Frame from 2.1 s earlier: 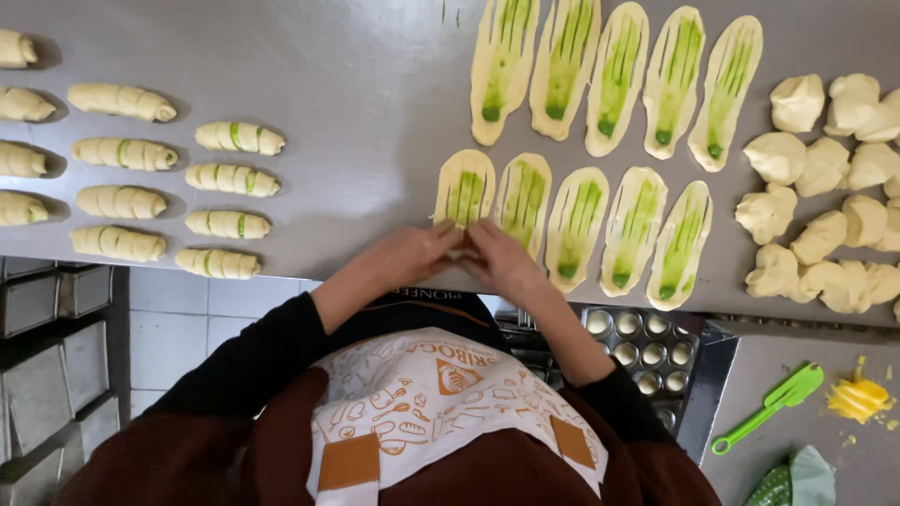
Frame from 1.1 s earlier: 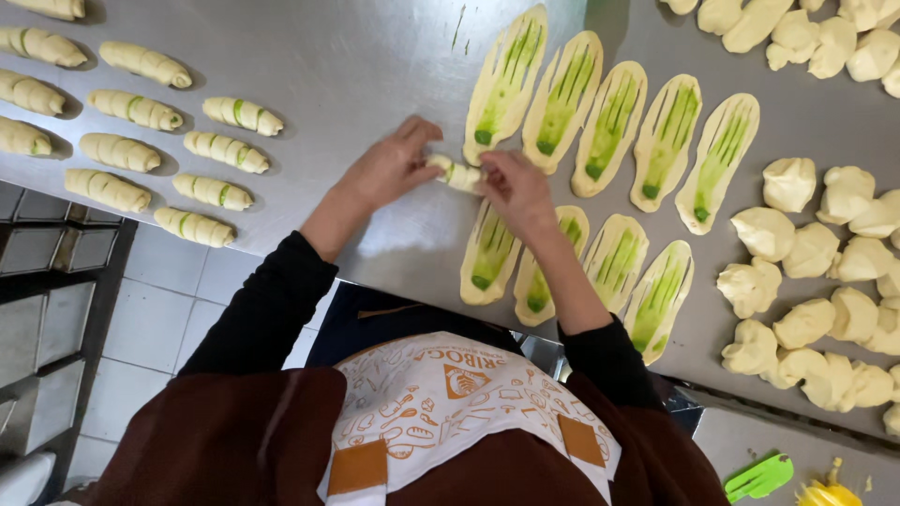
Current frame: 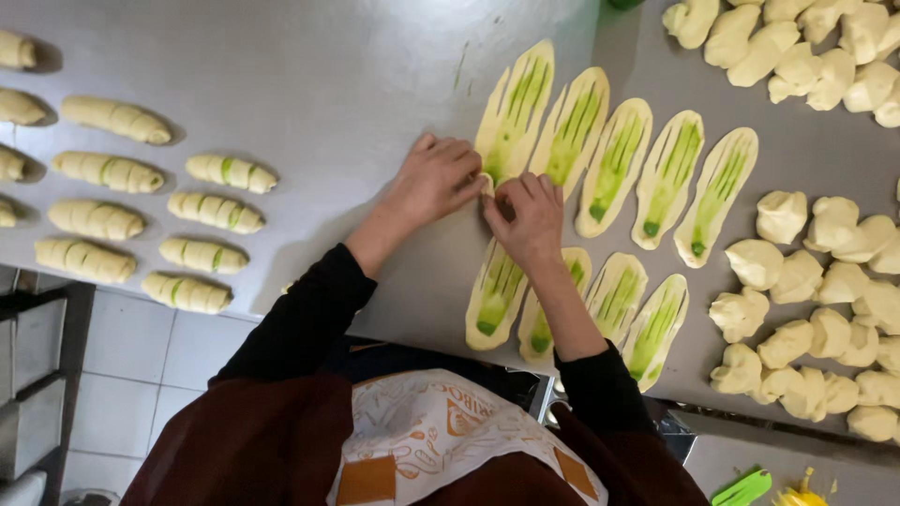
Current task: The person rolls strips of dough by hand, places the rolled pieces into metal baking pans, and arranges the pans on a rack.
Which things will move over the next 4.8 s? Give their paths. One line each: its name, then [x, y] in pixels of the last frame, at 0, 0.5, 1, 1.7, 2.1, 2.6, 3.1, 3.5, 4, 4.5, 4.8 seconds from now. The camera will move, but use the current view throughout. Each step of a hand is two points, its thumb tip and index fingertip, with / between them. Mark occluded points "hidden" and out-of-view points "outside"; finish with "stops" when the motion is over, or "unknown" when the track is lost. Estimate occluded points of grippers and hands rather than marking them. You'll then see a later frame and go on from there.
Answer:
green-striped dough strip: [513, 115] [517, 107] [520, 95] [522, 78] [516, 46] [330, 255] stops
green-striped dough strip: [496, 294] [496, 294] [496, 294] [496, 294] [496, 294] [496, 294] [500, 273] [500, 263] [509, 249] [515, 228] [462, 236]
left hand: [487, 190]/[473, 183] [499, 150]/[491, 140] [501, 127]/[499, 90] [513, 90]/[521, 60] [480, 39]/outside [192, 208]/[154, 176] [472, 339]/[465, 327] [480, 325]/[493, 307] [503, 293]/[504, 263] [492, 214]/[485, 193] [338, 219]/[324, 195]
right hand: [484, 207]/[503, 209] [522, 160]/[530, 150] [564, 100]/[565, 111] [527, 112]/[543, 86] [542, 66]/[529, 36] [345, 278]/[313, 259] [482, 350]/[495, 350] [491, 329]/[500, 314] [519, 280]/[529, 267] [548, 240]/[545, 219] [463, 264]/[463, 242]

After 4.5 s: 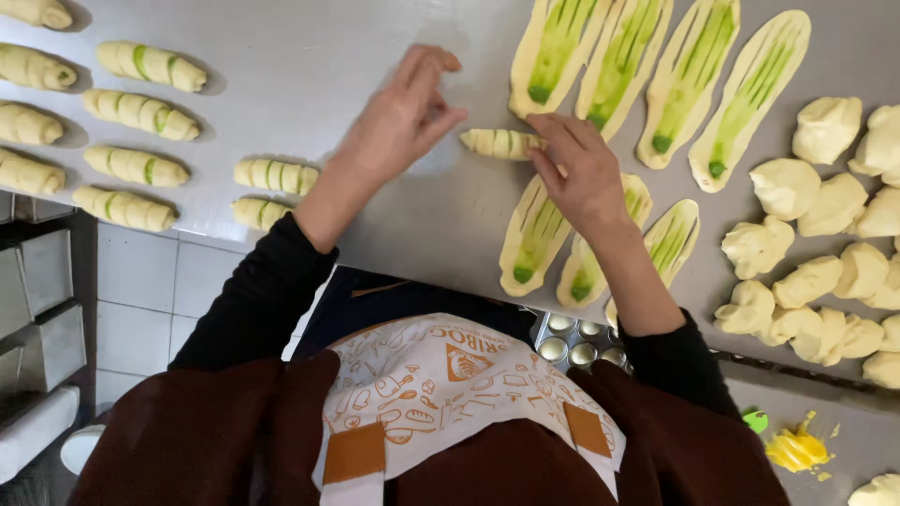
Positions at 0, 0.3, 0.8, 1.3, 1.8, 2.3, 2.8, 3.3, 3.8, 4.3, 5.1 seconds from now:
green-striped dough strip: [502, 143] [435, 150] [301, 124] stops
green-striped dough strip: [557, 45] [557, 45] [557, 45] outside outside outside outside [307, 85] stops
green-striped dough strip: [534, 236] [534, 236] [534, 236] [534, 236] [534, 236] [534, 236] [534, 236] [534, 236] [534, 236] [550, 206] [568, 191]
left hand: [465, 118]/[454, 89] [260, 111]/[237, 78] [478, 118]/[460, 91] [528, 110]/[541, 81] [567, 17]/outside outside outside [400, 161]/[394, 117] [521, 233]/[516, 216] [529, 284]/[538, 263] [556, 232]/[568, 195]
right hand: [536, 154]/[532, 126] [429, 178]/[431, 154] [513, 126]/[533, 115] [536, 112]/[555, 88] outside/[631, 3] outside outside [389, 138]/[381, 74] [577, 253]/[593, 255] [537, 292]/[546, 271] [570, 226]/[592, 208]

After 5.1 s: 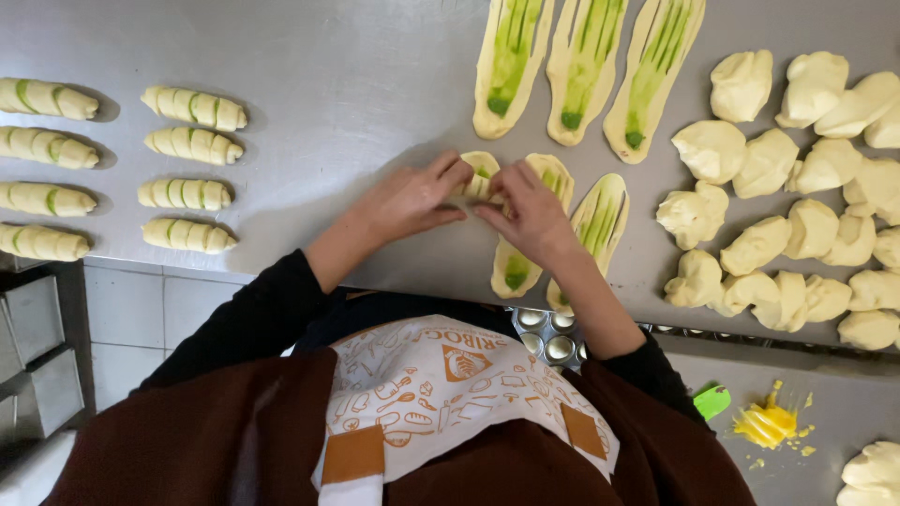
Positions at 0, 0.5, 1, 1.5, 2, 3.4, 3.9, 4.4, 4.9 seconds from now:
green-striped dough strip: [477, 183] [461, 147] [315, 237] stops
green-striped dough strip: [510, 59] [510, 59] [510, 59] [520, 20] [522, 5] [465, 20] [312, 195] stops
green-striped dough strip: [523, 253] [523, 253] [523, 253] [523, 253] [523, 253] [523, 253] [523, 253] [527, 221] [544, 202]
left hand: [464, 225]/[468, 187] [315, 155]/[299, 131] [382, 132]/[377, 114] [500, 83]/[503, 43] [499, 46]/[501, 17] [447, 30]/[464, 4] [384, 250]/[379, 213] [491, 247]/[491, 234] [520, 244]/[528, 218]
right hand: [476, 217]/[494, 197] [483, 175]/[467, 147] [376, 225]/[373, 195] [517, 83]/[529, 57] [536, 37]/[540, 24] [466, 52]/[466, 11] [474, 242]/[487, 225] [556, 274]/[565, 265] [545, 248]/[559, 225]

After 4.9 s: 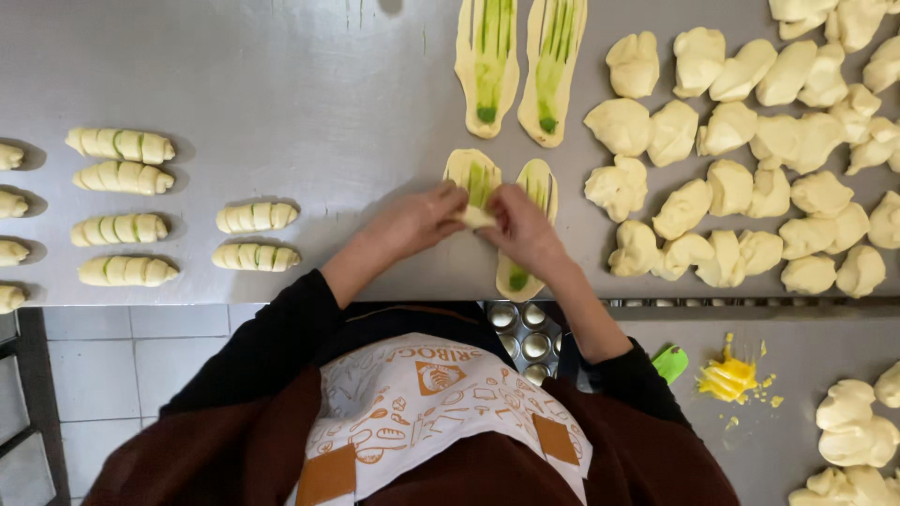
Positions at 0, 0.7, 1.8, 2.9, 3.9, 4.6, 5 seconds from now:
green-striped dough strip: [472, 193] [480, 164] [262, 170] stops
green-striped dough strip: [487, 59] [487, 59] [491, 58] [493, 16] outside [265, 125] [265, 125]
left hand: [460, 237]/[463, 211] [459, 158]/[452, 139] [484, 132]/[472, 122] [496, 36]/[492, 5] outside [250, 248]/[177, 194] outside
right hand: [485, 238]/[493, 214] [522, 153]/[521, 145] [487, 151]/[506, 139] [512, 34]/[512, 9] outside [412, 149]/[416, 79] [506, 184]/[539, 112]

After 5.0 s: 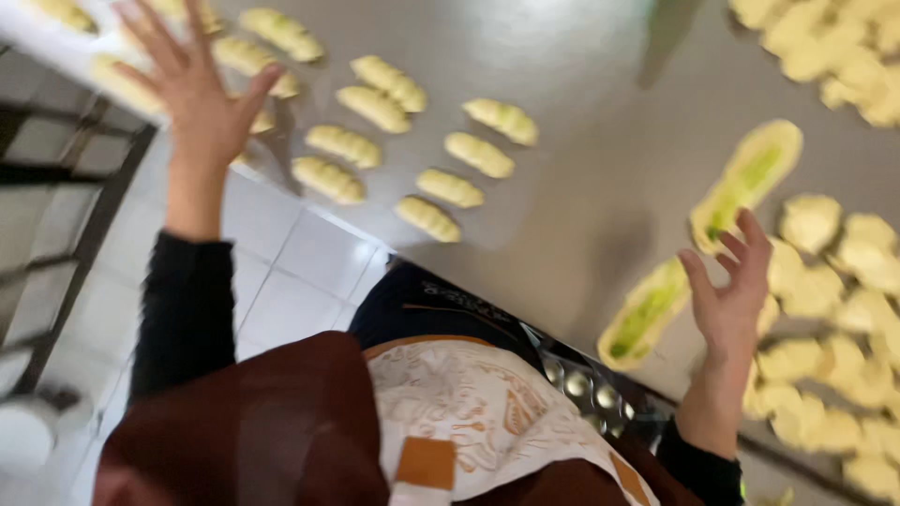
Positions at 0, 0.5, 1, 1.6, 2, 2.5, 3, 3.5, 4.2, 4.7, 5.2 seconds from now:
green-striped dough strip: [645, 312] [629, 305] [642, 293] [656, 287] [675, 275] [666, 257] [506, 276] stops
green-striped dough strip: [745, 183] [745, 183] [745, 183] [745, 183] [745, 183] [745, 183] [745, 183] [762, 170] [806, 138] [816, 126] [822, 108]
left hand: [286, 75]/[188, 1] [603, 360]/[599, 345] [613, 345]/[625, 328] [647, 323]/[659, 304] [679, 269]/[681, 248] [678, 194]/[683, 169] [648, 183]/[652, 162] [700, 190]/[703, 176] [756, 162]/[764, 137] [769, 145]/[780, 125] [763, 135]/[791, 104]
right hand: [682, 263]/[751, 221] [598, 374]/[620, 382] [636, 345]/[648, 332] [652, 323]/[669, 313] [721, 278]/[726, 275] [677, 279]/[679, 254] [535, 288]/[538, 243] [731, 220]/[759, 221] [810, 167]/[809, 169] [791, 157]/[805, 147] [793, 143]/[813, 115]

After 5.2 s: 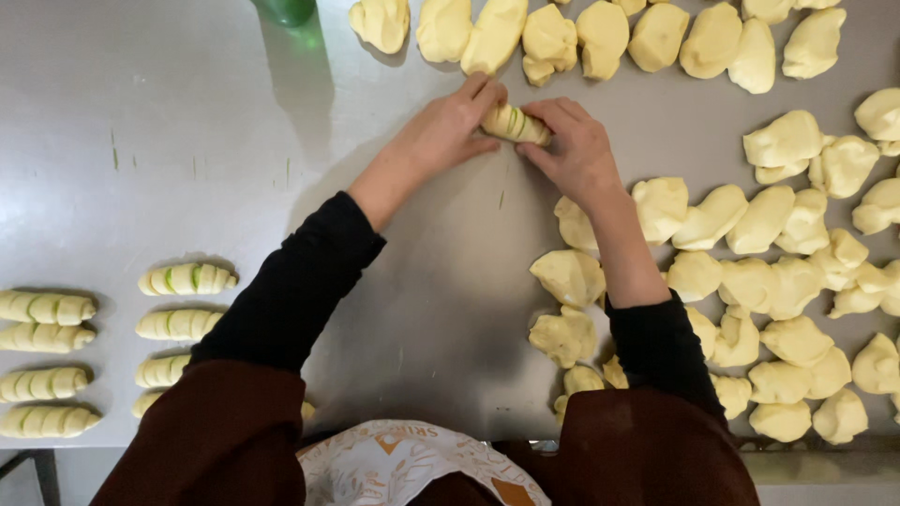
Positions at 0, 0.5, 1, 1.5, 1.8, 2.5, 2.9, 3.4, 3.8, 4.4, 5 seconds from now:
green-striped dough strip: [48, 420] [48, 420] [48, 420] [48, 420] [48, 420] [48, 420] [48, 420] [39, 418] [33, 416] outside outside
green-striped dough strip: [42, 384] [42, 384] [42, 384] [42, 384] [42, 384] [42, 384] [42, 384] [29, 382] [18, 380] outside outside
green-striped dough strip: [44, 337] [44, 337] [44, 337] [44, 337] [44, 337] [44, 337] [44, 337] [44, 337] [44, 337] [44, 337] outside
green-striped dough strip: [45, 306] [45, 306] [45, 306] [45, 306] [45, 306] [45, 306] [45, 306] [45, 306] [45, 306] [45, 306] outside
green-striped dough strip: [146, 403] [146, 403] [146, 403] [138, 448] [118, 459] [112, 415] [111, 395] outside outside outside outside
green-striped dough strip: [163, 370] [163, 370] [163, 370] [163, 370] [163, 370] [133, 389] [128, 368] outside outside outside outside
green-striped dough strip: [179, 323] [179, 323] [179, 323] [179, 323] [179, 323] [136, 393] [159, 444] [39, 459] outside outside outside
green-striped dough strip: [187, 278] [187, 278] [187, 278] [187, 278] [187, 278] [187, 278] [187, 278] outside outside outside outside
green-striped dough strip: [307, 410] [307, 410] [221, 448] [119, 466] [161, 448] [147, 416] [151, 396] [33, 419] outside outside outside
green-striped dough strip: [515, 124] [152, 406] outside outside [108, 505] [99, 469] [100, 446] outside outside outside outside
left hand: [495, 154]/[497, 118] [46, 372]/[153, 315] outside/[121, 469] outside/[69, 478] [71, 489]/[97, 442] [75, 431]/[113, 383] [57, 422]/[83, 365] outside outside outside outside
right hand: [525, 155]/[525, 121] [179, 460]/[167, 413] outside/[138, 502] [167, 468]/[118, 454] outside [164, 422]/[74, 417] [154, 356]/[27, 358] outside [49, 450]/outside outside outside

